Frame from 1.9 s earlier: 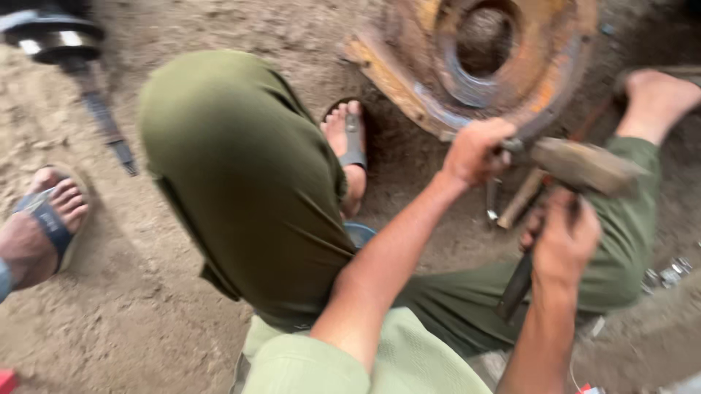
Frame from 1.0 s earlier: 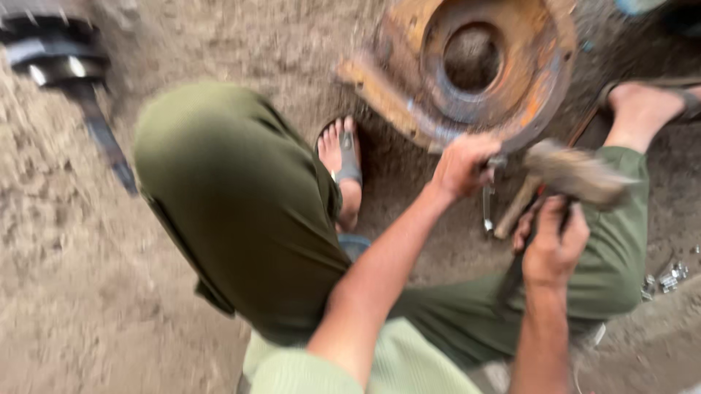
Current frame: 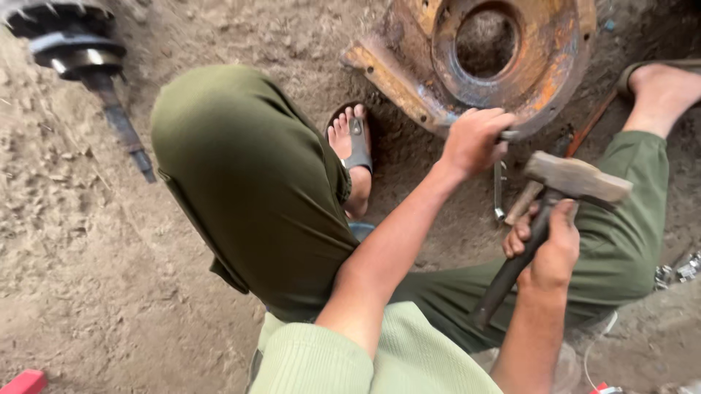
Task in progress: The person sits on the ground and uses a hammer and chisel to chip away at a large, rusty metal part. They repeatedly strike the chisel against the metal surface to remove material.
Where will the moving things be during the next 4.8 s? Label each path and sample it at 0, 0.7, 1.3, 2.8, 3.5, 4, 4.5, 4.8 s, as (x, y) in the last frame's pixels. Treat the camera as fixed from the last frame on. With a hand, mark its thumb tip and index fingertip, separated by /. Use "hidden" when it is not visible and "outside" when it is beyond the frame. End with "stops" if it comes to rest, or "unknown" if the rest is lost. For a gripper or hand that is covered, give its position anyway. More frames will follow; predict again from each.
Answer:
short sledge hammer with dark handle: (553, 199) (598, 211) (584, 193) (567, 220) (609, 186) (570, 182) (557, 190) (524, 213)
steel chisel: (504, 135) (523, 153) (517, 138) (527, 150) (527, 144) (523, 141) (516, 145) (522, 159)
left hand: (503, 142)/(507, 130) (518, 160)/(523, 148) (514, 149)/(526, 126) (526, 150)/(528, 143) (522, 149)/(536, 130) (521, 145)/(530, 131) (514, 152)/(522, 137) (520, 162)/(528, 150)
right hand: (572, 204)/(535, 213) (604, 204)/(574, 213) (593, 186)/(558, 196) (584, 227)/(546, 231) (605, 181)/(578, 200) (574, 180)/(555, 195) (574, 190)/(538, 200) (544, 211)/(515, 217)

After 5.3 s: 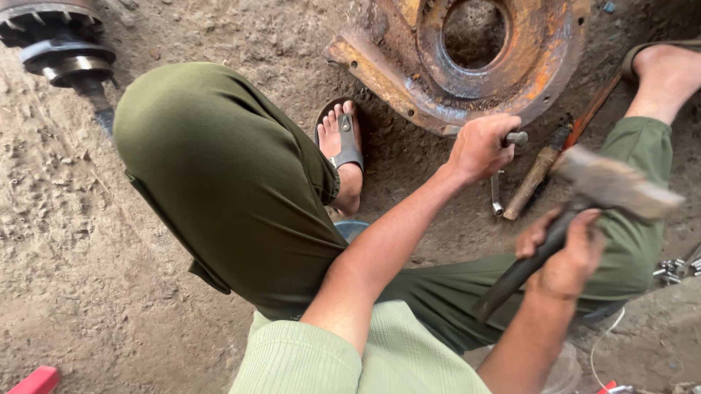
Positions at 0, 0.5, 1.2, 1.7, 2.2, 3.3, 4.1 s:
short sledge hammer with dark handle: (580, 208) (560, 183) (524, 191) (464, 192) (466, 204) (534, 170) (565, 177)
steel chisel: (510, 138) (512, 137) (492, 115) (504, 122) (498, 136) (490, 132) (489, 121)
left hand: (509, 146)/(508, 134) (510, 146)/(513, 129) (498, 127)/(500, 111) (500, 128)/(512, 105) (521, 136)/(494, 136) (495, 139)/(502, 111) (495, 131)/(497, 98)
right hand: (596, 216)/(554, 216) (565, 180)/(546, 195) (543, 188)/(515, 197) (472, 178)/(461, 191) (481, 184)/(468, 199) (517, 171)/(516, 187) (543, 166)/(530, 180)

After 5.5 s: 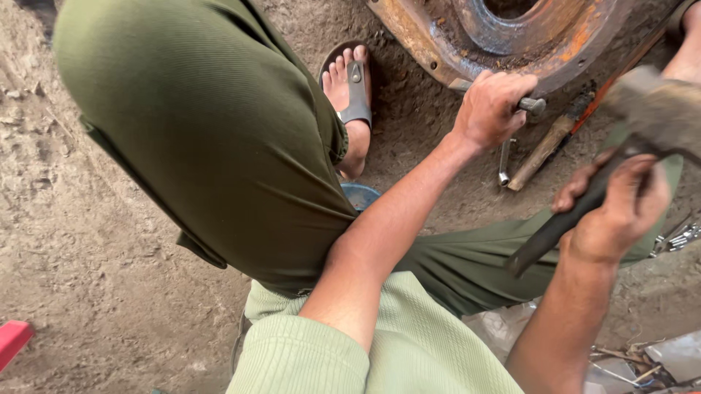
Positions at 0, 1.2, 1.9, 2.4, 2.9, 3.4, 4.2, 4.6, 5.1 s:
short sledge hammer with dark handle: (633, 151) (599, 169) (595, 140) (625, 145) (634, 151) (576, 120) (612, 140) (589, 163) (573, 140)
steel chisel: (525, 104) (538, 112) (525, 84) (516, 87) (518, 84) (514, 74) (533, 97) (525, 100) (512, 101)
left hand: (521, 109)/(533, 87) (527, 112)/(540, 96) (524, 97)/(537, 61) (523, 95)/(537, 62) (520, 94)/(532, 61) (517, 86)/(525, 52) (522, 94)/(548, 73) (516, 94)/(521, 92) (512, 105)/(523, 85)
right hand: (637, 165)/(598, 173) (622, 178)/(572, 183) (595, 141)/(573, 157) (623, 150)/(588, 161) (633, 157)/(586, 162) (585, 126)/(562, 142) (639, 157)/(579, 165) (613, 172)/(561, 177) (571, 138)/(545, 159)

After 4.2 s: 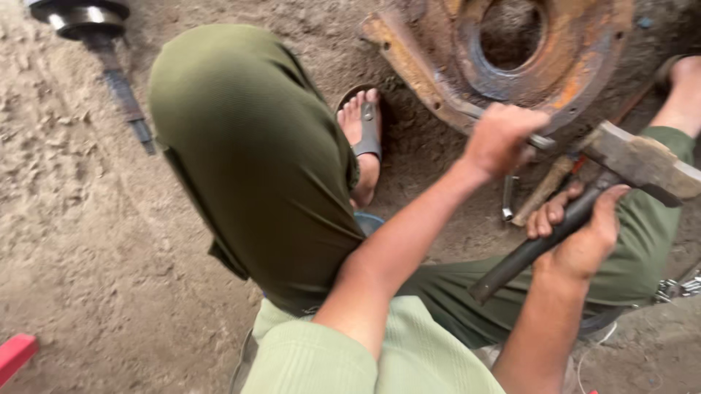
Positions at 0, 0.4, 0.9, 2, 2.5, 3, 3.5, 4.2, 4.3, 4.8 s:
short sledge hammer with dark handle: (607, 182) (587, 203) (570, 181) (588, 210) (574, 176) (581, 185) (577, 197) (595, 192) (588, 188) (559, 165)
steel chisel: (532, 140) (525, 143) (513, 144) (520, 149) (507, 125) (502, 126) (513, 150) (504, 121) (503, 126) (504, 118)
left hand: (522, 138)/(545, 120) (517, 137)/(521, 135) (513, 147)/(522, 129) (513, 146)/(522, 136) (509, 136)/(518, 106) (505, 133)/(509, 102) (509, 153)/(515, 144) (508, 132)/(512, 108) (506, 131)/(513, 108) (504, 130)/(512, 100)
right hand: (633, 198)/(577, 204) (610, 212)/(562, 216) (568, 179)/(545, 197) (611, 221)/(564, 225) (561, 174)/(542, 186) (570, 177)/(551, 183) (597, 205)/(554, 212) (590, 186)/(571, 193) (584, 183)/(573, 186) (548, 161)/(529, 181)

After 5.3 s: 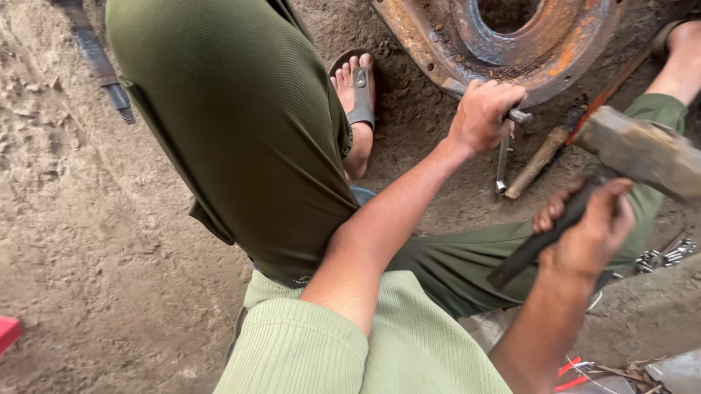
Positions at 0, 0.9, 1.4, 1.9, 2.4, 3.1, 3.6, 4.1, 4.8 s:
short sledge hammer with dark handle: (605, 177) (583, 136) (547, 144) (622, 199) (590, 153) (533, 134) (496, 174) (489, 164) (498, 167)
steel chisel: (512, 114) (500, 106) (510, 95) (508, 88) (502, 93) (482, 75) (375, 37) (388, 86) (414, 110)
left hand: (507, 112)/(514, 103) (505, 114)/(516, 79) (509, 96)/(513, 85) (510, 93)/(520, 63) (507, 97)/(513, 73) (483, 77)/(489, 55) (392, 11)/(384, 34) (408, 20)/(393, 46) (447, 66)/(429, 77)
right hand: (628, 188)/(580, 201) (574, 134)/(547, 155) (568, 142)/(530, 159) (666, 196)/(619, 190) (588, 154)/(568, 158) (549, 137)/(515, 151) (514, 162)/(494, 171) (507, 154)/(483, 162) (520, 153)/(490, 162)

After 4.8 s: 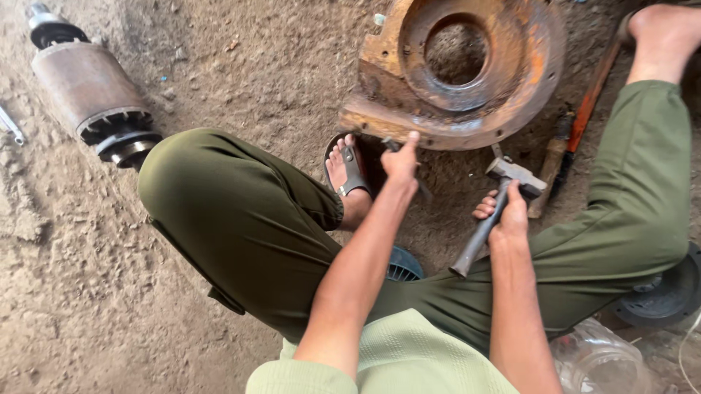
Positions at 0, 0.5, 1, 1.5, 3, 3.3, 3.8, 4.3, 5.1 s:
short sledge hammer with dark handle: (504, 192) (512, 198) (560, 176) (603, 174) (556, 163) (538, 159) (577, 170) (559, 160) (543, 163)
steel chisel: (403, 164) (489, 163) (501, 154) (504, 134) (485, 128) (486, 132) (483, 136) (483, 134) (494, 142)
left hand: (416, 123)/(409, 134) (517, 156)/(494, 174) (504, 152)/(507, 134) (507, 139)/(504, 121) (490, 132)/(487, 117) (492, 142)/(489, 128) (489, 142)/(485, 127) (493, 141)/(486, 123) (495, 144)/(494, 134)
right hand: (521, 173)/(494, 189) (529, 182)/(500, 193) (581, 177)/(546, 197) (621, 184)/(590, 200) (550, 166)/(542, 186) (535, 166)/(531, 184) (549, 168)/(546, 185) (554, 158)/(540, 174) (537, 168)/(531, 191)

